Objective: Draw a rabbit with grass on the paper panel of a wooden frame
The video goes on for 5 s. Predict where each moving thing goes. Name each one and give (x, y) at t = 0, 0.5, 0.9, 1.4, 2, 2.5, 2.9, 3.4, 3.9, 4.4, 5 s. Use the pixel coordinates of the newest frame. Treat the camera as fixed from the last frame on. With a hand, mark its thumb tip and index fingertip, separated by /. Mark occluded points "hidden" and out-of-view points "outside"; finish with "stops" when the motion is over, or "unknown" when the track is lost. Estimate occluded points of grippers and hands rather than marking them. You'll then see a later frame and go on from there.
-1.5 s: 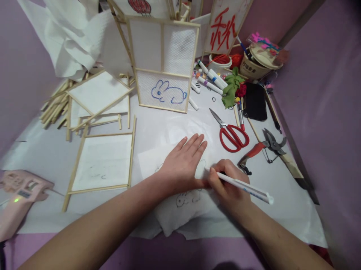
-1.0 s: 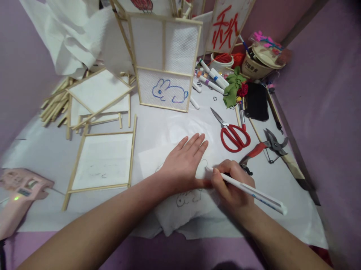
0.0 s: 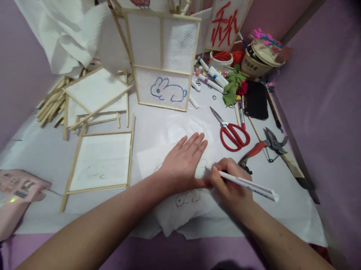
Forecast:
white marker pen: (242, 182) (240, 185) (239, 184) (236, 182) (240, 180) (240, 183) (236, 180) (234, 180) (256, 181) (247, 170) (246, 170)
left hand: (211, 180)/(206, 142) (209, 177)/(206, 142) (208, 177)/(206, 143) (207, 178)/(205, 143) (211, 181)/(206, 142) (211, 179)/(205, 143) (208, 178)/(205, 143) (207, 177)/(205, 142) (213, 185)/(206, 142) (211, 185)/(206, 142) (211, 171)/(207, 142)
right hand: (214, 167)/(217, 177) (211, 170)/(214, 178) (210, 169)/(214, 178) (211, 169)/(213, 177) (213, 167)/(216, 175) (211, 169)/(213, 176) (209, 169)/(212, 175) (208, 169)/(211, 176) (224, 164)/(224, 170) (217, 161)/(216, 163) (216, 160)/(216, 162)

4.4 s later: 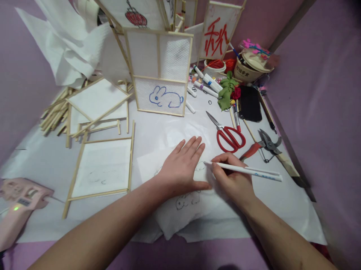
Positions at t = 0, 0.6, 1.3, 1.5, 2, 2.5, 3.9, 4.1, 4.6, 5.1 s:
white marker pen: (243, 170) (242, 171) (240, 171) (240, 171) (238, 171) (240, 172) (219, 175) (217, 172) (224, 172) hidden
left hand: (210, 187)/(203, 145) (210, 173)/(204, 145) unknown
right hand: (214, 163)/(213, 165) (214, 162)/(214, 164) (214, 163)/(213, 165) (214, 163)/(213, 165) (212, 163)/(211, 166) (214, 163)/(214, 167) (213, 162)/(211, 154) (216, 162)/(212, 153) (224, 163)/(219, 152) unknown

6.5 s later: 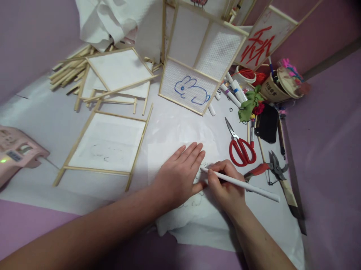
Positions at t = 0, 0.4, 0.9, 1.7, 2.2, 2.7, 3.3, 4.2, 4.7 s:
white marker pen: (240, 184) (240, 183) (239, 184) (240, 184) (269, 203) (264, 198) (239, 189) (233, 190) (232, 191)
right hand: (210, 170)/(212, 175) (210, 171)/(212, 176) (209, 170)/(212, 175) (211, 170)/(213, 176) (232, 172)/(235, 175) (246, 167)/(233, 156) (213, 178)/(215, 183) (206, 176)/(208, 181) (207, 176)/(208, 182)

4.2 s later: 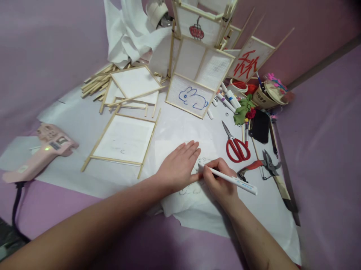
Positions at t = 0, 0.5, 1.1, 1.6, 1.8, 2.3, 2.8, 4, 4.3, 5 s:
white marker pen: (228, 178) (228, 178) (228, 179) (240, 181) (239, 177) (219, 174) (213, 159) (212, 195) stops
right hand: (206, 167)/(208, 172) (207, 167)/(208, 172) (207, 168)/(208, 172) (217, 164)/(218, 167) (226, 158)/(225, 153) (225, 161)/(223, 158) (215, 155)/(219, 154) (211, 187)/(215, 185) stops

